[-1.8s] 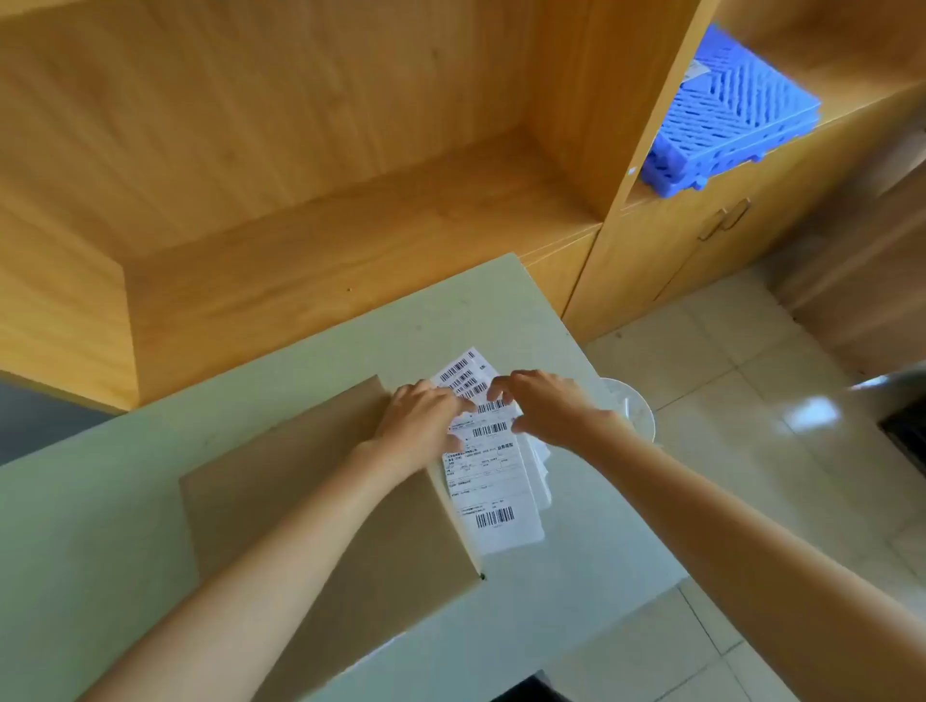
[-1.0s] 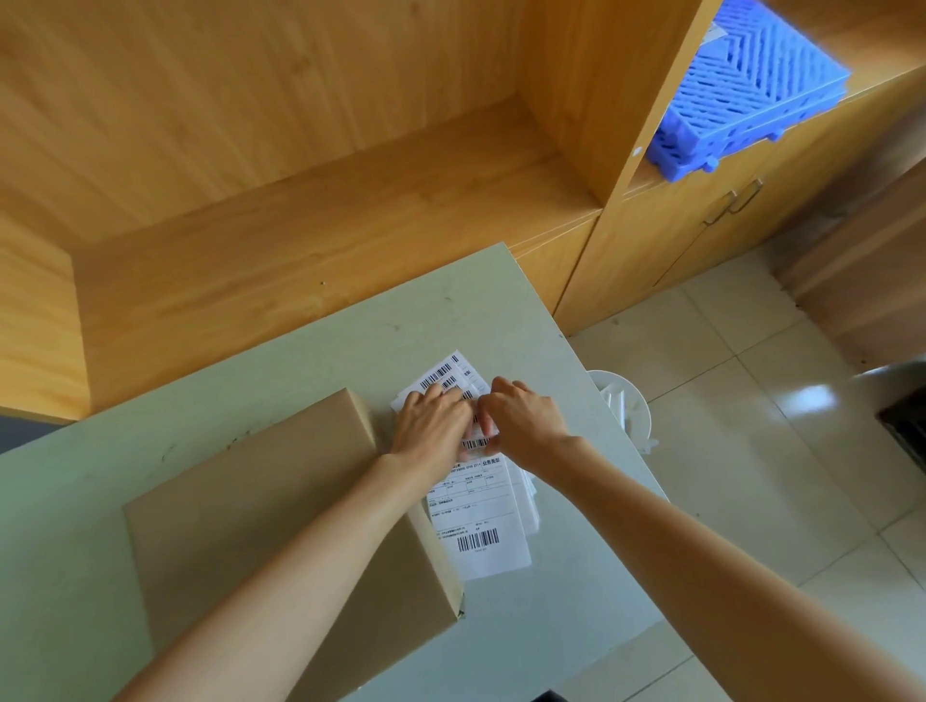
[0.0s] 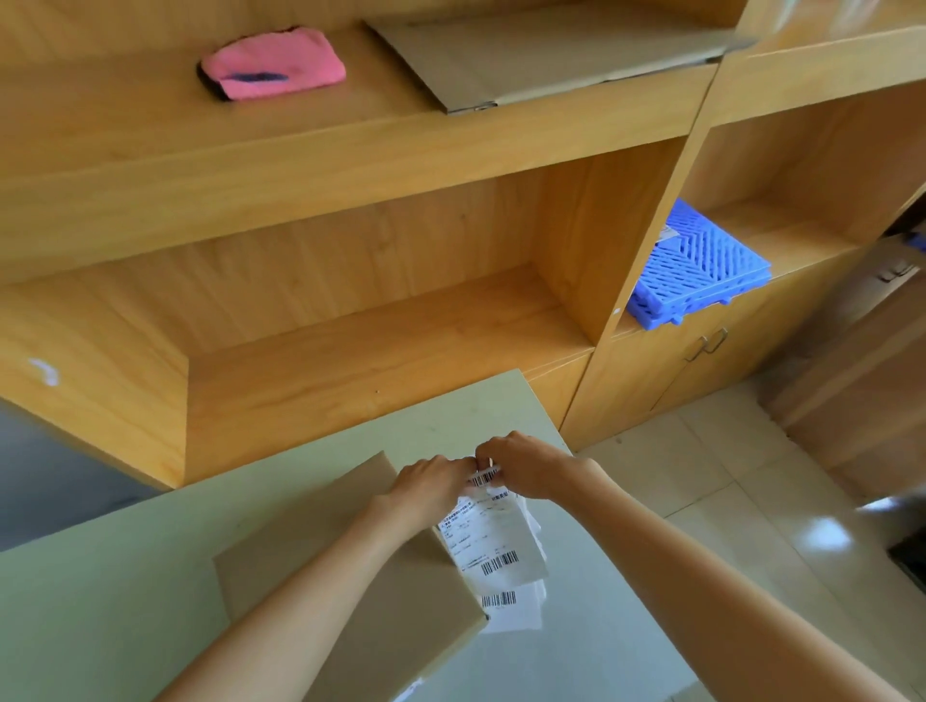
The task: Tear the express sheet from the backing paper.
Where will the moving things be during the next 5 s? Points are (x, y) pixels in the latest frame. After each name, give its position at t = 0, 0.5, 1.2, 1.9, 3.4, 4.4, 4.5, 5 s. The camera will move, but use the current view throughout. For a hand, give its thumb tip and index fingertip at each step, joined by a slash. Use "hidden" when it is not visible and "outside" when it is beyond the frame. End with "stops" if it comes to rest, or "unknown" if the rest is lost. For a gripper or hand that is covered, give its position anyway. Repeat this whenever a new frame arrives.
white express label with barcodes: (488, 533) (464, 460) (498, 482) (511, 494) (260, 301) outside outside hidden
left hand: (452, 472)/(478, 459) (421, 423)/(445, 394) (449, 465)/(483, 450) (475, 485)/(502, 467) (226, 278)/(262, 255) outside outside outside
right hand: (495, 471)/(485, 468) (513, 549)/(516, 548) (473, 552)/(469, 517) (454, 593)/(471, 527) (381, 351)/(382, 354) outside outside outside

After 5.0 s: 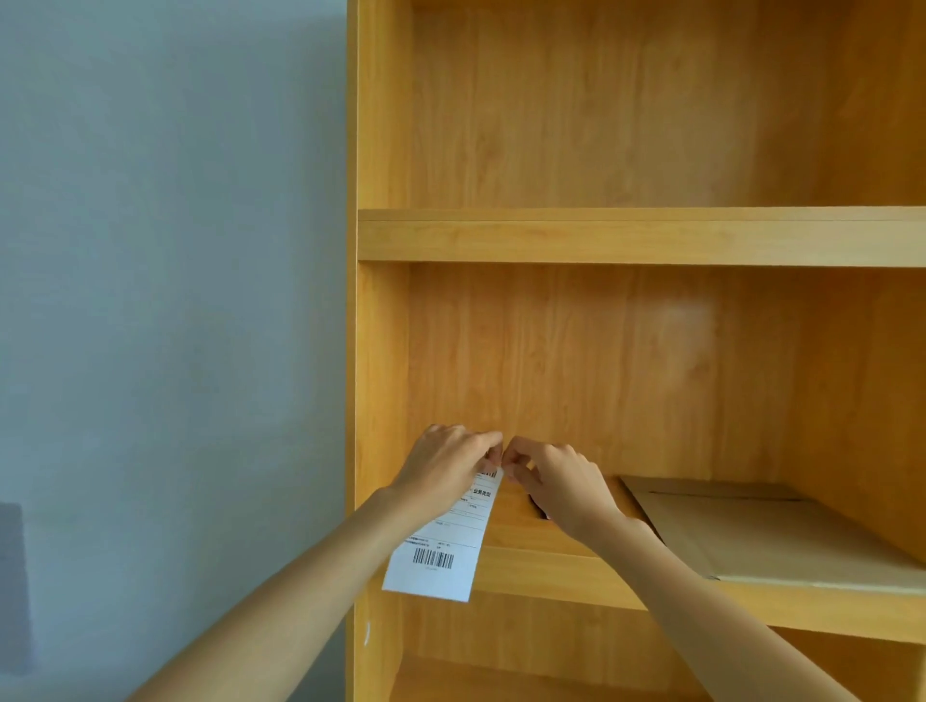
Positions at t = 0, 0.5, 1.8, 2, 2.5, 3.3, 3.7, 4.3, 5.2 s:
white express label with barcodes: (446, 533) (495, 537) (502, 485) (494, 485) (491, 431) (493, 379) (494, 356) (541, 464) outside
translucent white backing paper: hidden hidden (508, 488) (498, 490) (509, 461) (513, 459) (518, 591) (563, 610) outside
left hand: (482, 454)/(495, 458) (501, 472)/(516, 455) (489, 423)/(484, 437) (477, 415)/(475, 430) (459, 386)/(458, 401) (459, 315)/(461, 331) (452, 295)/(458, 310) (509, 389)/(510, 400) (600, 632)/(600, 646)
right hand: (514, 460)/(508, 468) (530, 465)/(523, 478) (525, 455)/(516, 462) (521, 460)/(514, 470) (553, 465)/(541, 474) (549, 501)/(552, 514) (574, 557)/(569, 568) (592, 525)/(599, 537) outside

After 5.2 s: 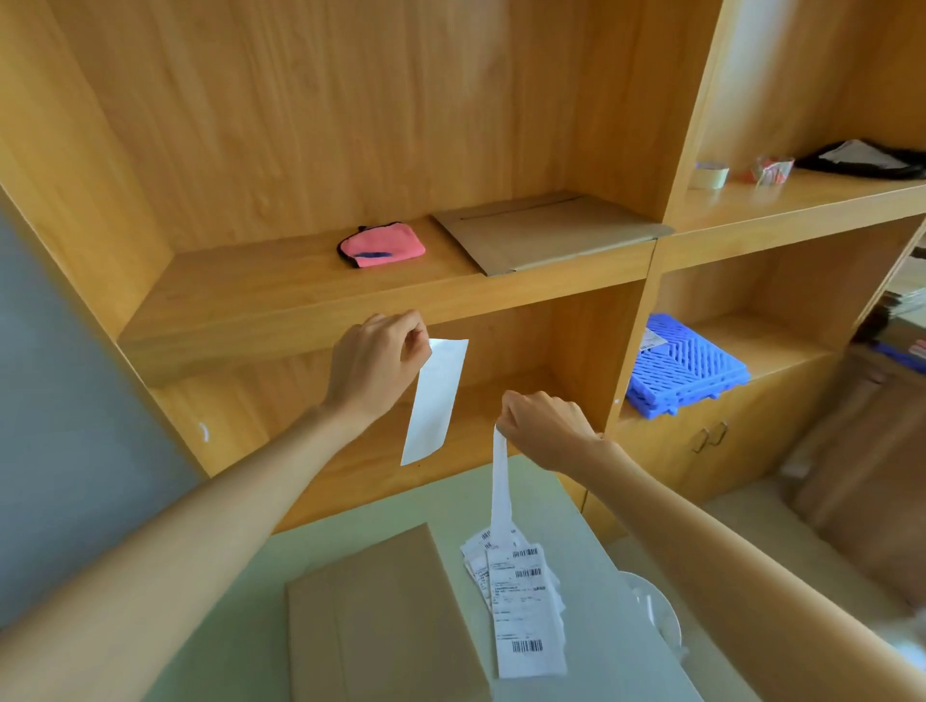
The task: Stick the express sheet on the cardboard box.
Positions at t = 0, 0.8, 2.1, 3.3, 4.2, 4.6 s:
white express label with barcodes: (434, 400) (483, 471) (399, 456) (335, 501) (365, 583) (370, 610)
translucent white backing paper: (501, 489) (525, 572) (506, 571) stops
left hand: (415, 338)/(416, 349) (464, 422)/(462, 436) (382, 403)/(390, 401) (311, 442)/(294, 471) (352, 526)/(336, 550) (357, 557)/(342, 576)
right hand: (507, 406)/(518, 424) (539, 541)/(538, 549) (378, 444)/(398, 407) (335, 437)/(358, 445) (351, 523)/(376, 526) (357, 554)/(384, 548)

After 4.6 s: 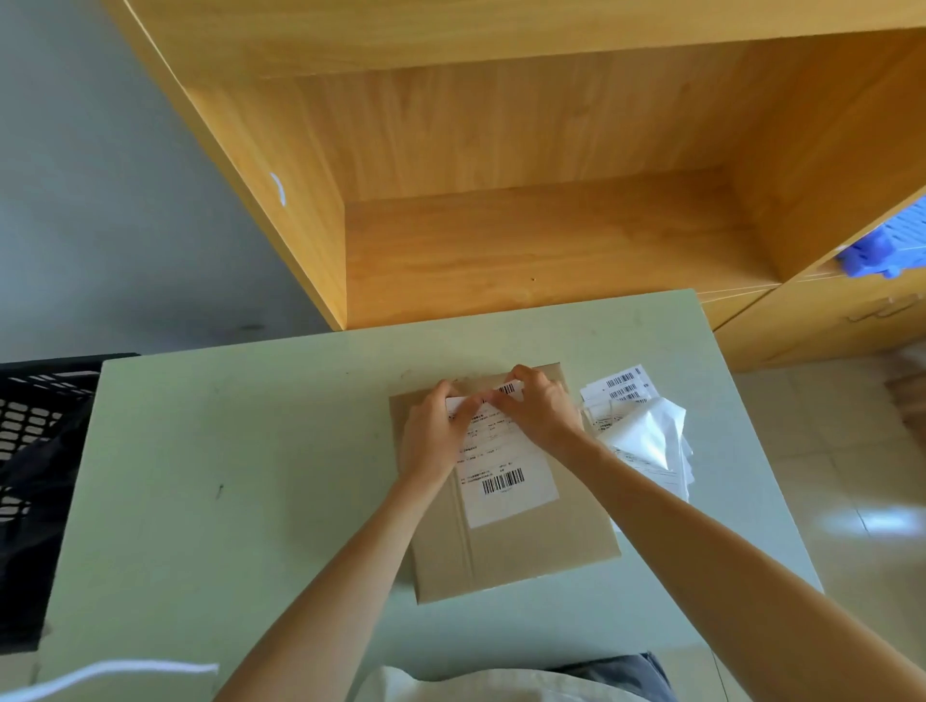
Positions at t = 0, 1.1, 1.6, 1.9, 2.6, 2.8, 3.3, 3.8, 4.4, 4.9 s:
left hand: (481, 392)/(461, 407) (481, 400)/(454, 406) (473, 399)/(448, 399) (466, 399)/(437, 402) (470, 404)/(451, 392) (476, 404)/(452, 393) (456, 416)/(449, 392) (481, 425)/(458, 399) (460, 442)/(448, 409) (446, 468)/(444, 431)
right hand: (481, 389)/(506, 382) (487, 393)/(510, 384) (491, 392)/(520, 401) (516, 382)/(541, 406) (485, 393)/(522, 360) (483, 399)/(521, 365) (507, 404)/(528, 363) (498, 415)/(528, 367) (511, 432)/(529, 383) (542, 452)/(538, 403)

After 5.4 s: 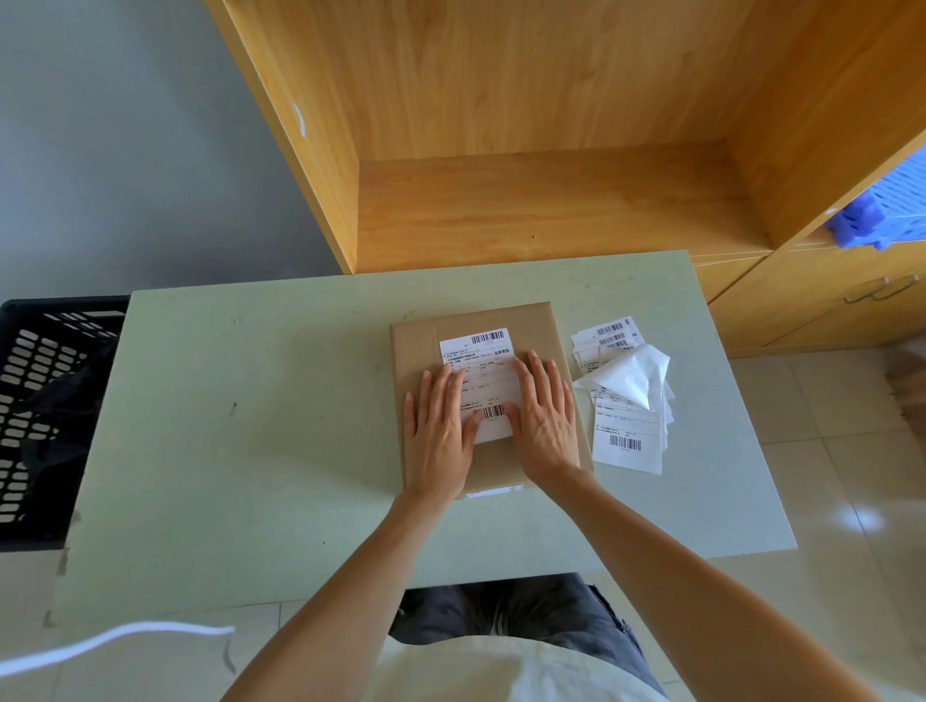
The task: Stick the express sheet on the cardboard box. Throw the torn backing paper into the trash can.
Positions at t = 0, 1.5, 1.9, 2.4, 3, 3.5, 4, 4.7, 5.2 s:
translucent white backing paper: (628, 375) (628, 375) (628, 375) (639, 376) (739, 347) (875, 366) (869, 394) (785, 414) (732, 433)
left hand: (473, 410)/(455, 376) (553, 349)/(571, 352) (622, 390)/(628, 345) (628, 370)/(626, 360) (749, 348)/(748, 352) (907, 355)/(899, 354) (866, 392)/(893, 388) (776, 408)/(786, 402) (736, 432)/(734, 417)
right hand: (513, 401)/(523, 358) (616, 364)/(589, 351) (669, 394)/(659, 351) (673, 378)/(679, 330) (767, 341)/(767, 334) (909, 368)/(908, 357) (909, 391)/(908, 389) (798, 408)/(802, 405) (753, 438)/(743, 424)

